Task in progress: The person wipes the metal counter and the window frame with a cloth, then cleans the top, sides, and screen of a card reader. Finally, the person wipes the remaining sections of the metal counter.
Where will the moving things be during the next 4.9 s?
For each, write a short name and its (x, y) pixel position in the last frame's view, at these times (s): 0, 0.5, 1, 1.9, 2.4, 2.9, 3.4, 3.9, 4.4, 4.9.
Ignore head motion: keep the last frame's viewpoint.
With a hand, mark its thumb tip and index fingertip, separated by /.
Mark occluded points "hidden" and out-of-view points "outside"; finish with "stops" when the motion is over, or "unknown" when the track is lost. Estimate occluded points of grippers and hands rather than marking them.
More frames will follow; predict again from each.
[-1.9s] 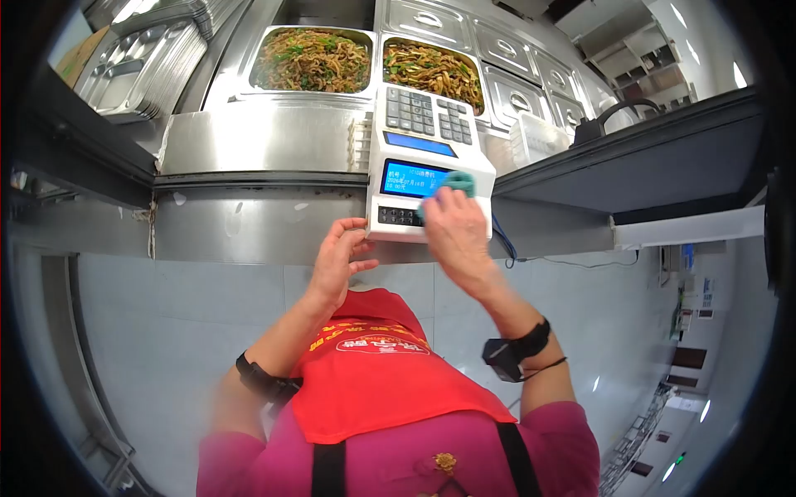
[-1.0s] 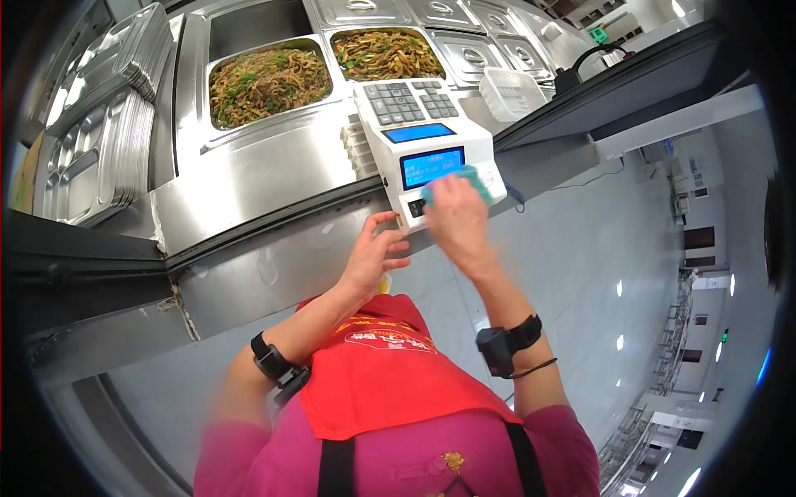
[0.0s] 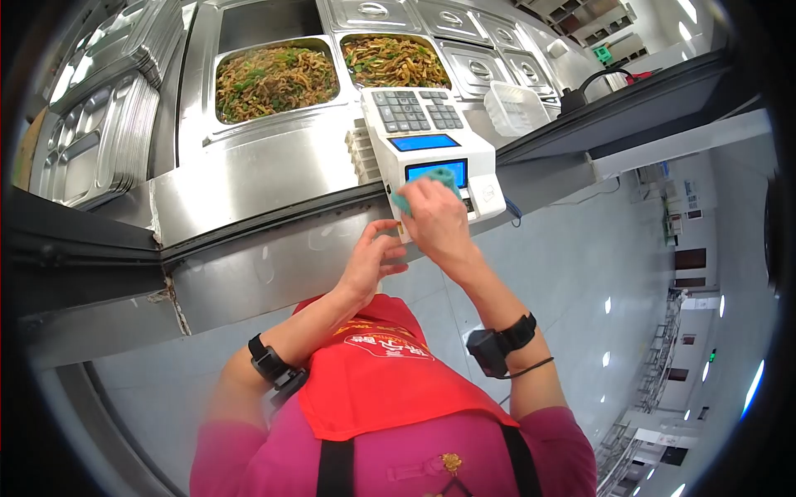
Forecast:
teal cleaning cloth: (430, 188) (443, 197) (432, 199) (429, 184) (477, 247) (439, 239) (488, 191) (486, 196) (469, 240) (445, 252)
left hand: (393, 240)/(395, 225) (395, 241)/(397, 226) (393, 241)/(397, 226) (389, 237)/(397, 227) (390, 233)/(399, 228) (395, 234)/(401, 227) (401, 233)/(395, 219) (397, 233)/(395, 221) (402, 235)/(390, 218) (409, 238)/(394, 208)
right hand: (404, 212)/(402, 197) (423, 219)/(422, 208) (409, 226)/(406, 207) (404, 212)/(403, 192) (469, 247)/(472, 232) (414, 256)/(422, 234) (473, 195)/(474, 190) (464, 208)/(467, 203) (459, 254)/(465, 236) (420, 264)/(432, 250)

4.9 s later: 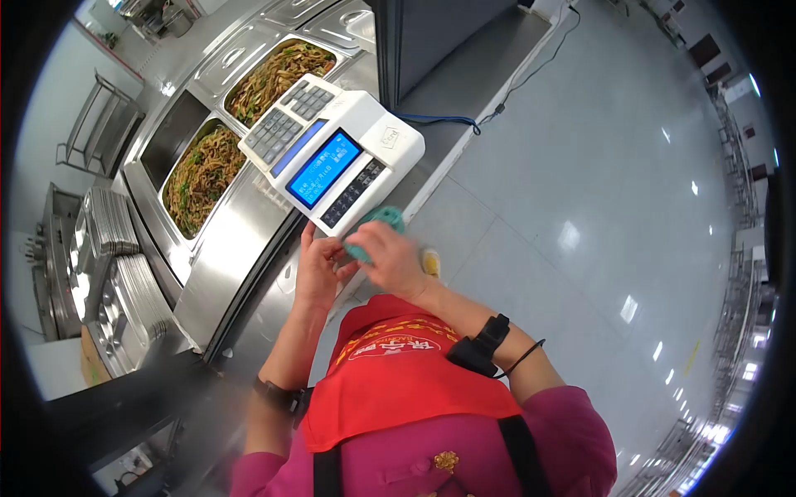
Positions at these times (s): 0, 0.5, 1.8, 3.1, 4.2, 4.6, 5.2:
teal cleaning cloth: (378, 229) (370, 229) (373, 225) (421, 173) (394, 104) (390, 103) (356, 102)
left hand: (332, 241)/(319, 216) (321, 253)/(327, 232) (313, 218)/(326, 216) (318, 219)/(327, 211) (329, 227)/(317, 207) (333, 225)/(302, 206) (335, 229)/(302, 209)
right hand: (362, 255)/(356, 239) (358, 260)/(356, 240) (357, 265)/(354, 250) (404, 191)/(411, 170) (381, 135)/(374, 131) (381, 137)/(369, 133) (355, 102)/(343, 94)

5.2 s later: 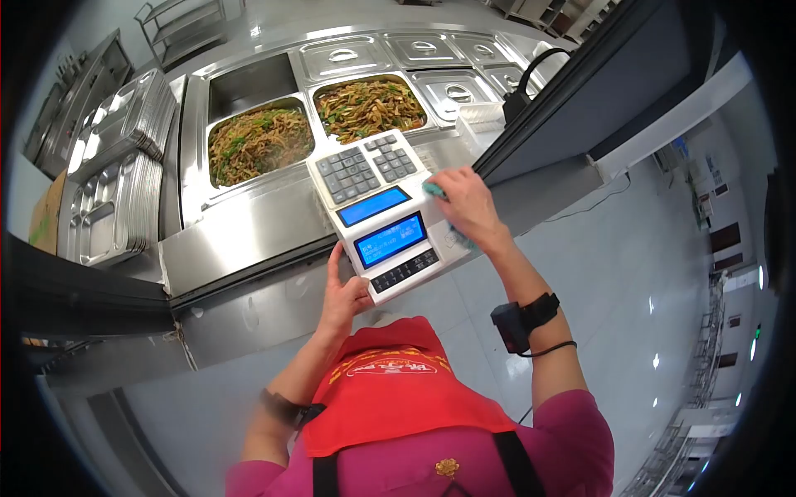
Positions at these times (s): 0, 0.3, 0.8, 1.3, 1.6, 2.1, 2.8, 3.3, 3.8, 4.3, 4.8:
teal cleaning cloth: (440, 196) (417, 190) (424, 174) (415, 180) (427, 172) (422, 187) (376, 188) (358, 195) (370, 186) (385, 184) (405, 188)
right hand: (439, 196)/(435, 183) (420, 192)/(414, 187) (427, 177)/(427, 169) (419, 177)/(418, 176) (428, 175)/(428, 170) (418, 201)/(412, 192) (359, 216)/(350, 205) (355, 215)/(349, 207) (361, 203)/(364, 200) (380, 199)/(377, 190) (402, 207)/(397, 197)

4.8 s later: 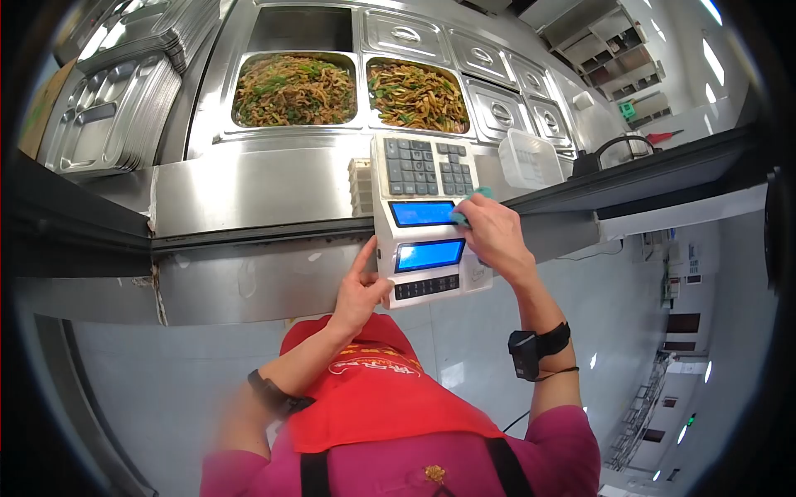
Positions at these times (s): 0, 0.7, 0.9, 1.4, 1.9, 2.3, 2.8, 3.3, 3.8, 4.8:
teal cleaning cloth: (468, 207) (425, 202) (468, 206) (466, 199) (433, 194) (464, 201) (434, 198) (412, 213) (423, 210) (444, 210)
right hand: (458, 225)/(457, 214) (416, 229)/(411, 216) (461, 219)/(459, 208) (442, 213)/(443, 204) (415, 215)/(409, 204) (448, 221)/(442, 208) (419, 225)/(412, 217) (400, 258)/(387, 243) (419, 249)/(405, 235) (444, 246)/(434, 234)

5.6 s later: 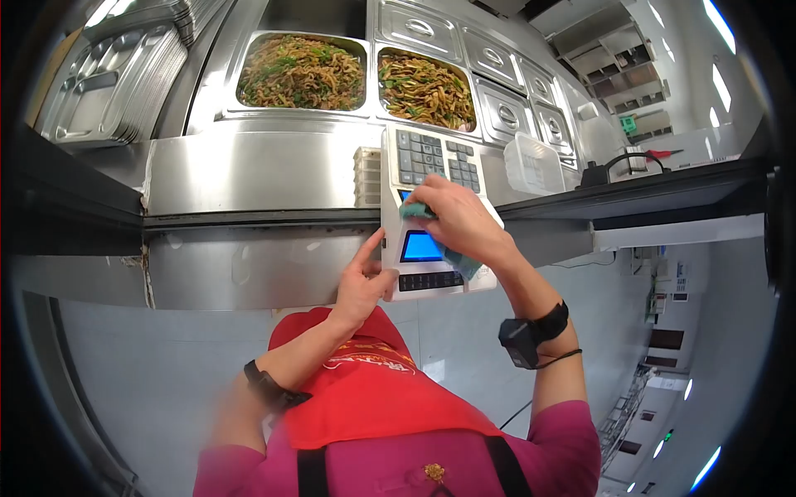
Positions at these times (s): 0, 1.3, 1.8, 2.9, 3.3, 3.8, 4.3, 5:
teal cleaning cloth: (429, 221) (430, 211) (448, 215) (483, 219) (495, 243) (505, 286) (491, 294) (403, 327)
right hand: (414, 215)/(412, 203) (424, 242)/(412, 230) (430, 242)/(421, 230) (478, 195)/(473, 189) (503, 221)/(505, 213) (503, 271)/(512, 263) (474, 299)/(479, 289) (403, 326)/(410, 314)

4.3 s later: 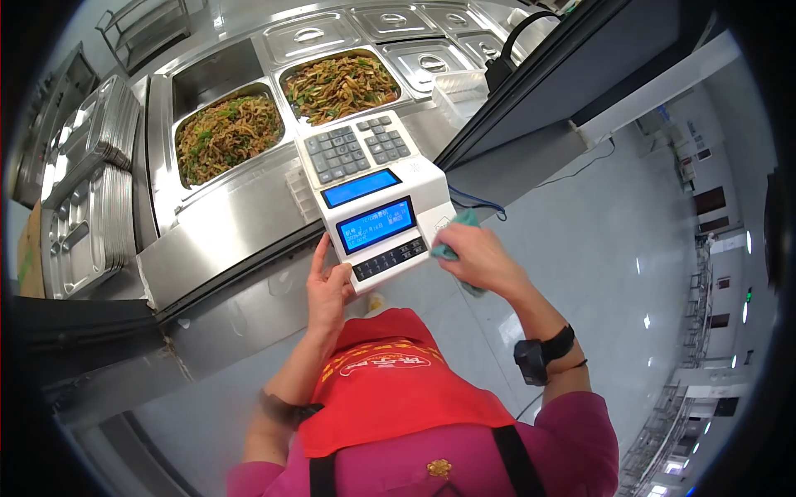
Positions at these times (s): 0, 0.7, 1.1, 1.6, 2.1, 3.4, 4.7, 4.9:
teal cleaning cloth: (458, 246) (386, 315) (323, 331) (290, 305) (309, 281) (288, 285) (181, 343) (186, 341)
left hand: (348, 265)/(327, 237) (348, 266)/(328, 237) (321, 337)/(297, 298) (274, 294)/(259, 271) (332, 283)/(330, 250) (313, 291)/(307, 261) (191, 348)/(169, 338) (191, 335)/(172, 328)
right hand: (441, 259)/(442, 247) (387, 314)/(387, 300) (336, 324)/(329, 307) (364, 337)/(348, 322) (393, 340)/(381, 333) (442, 331)/(434, 328) unknown

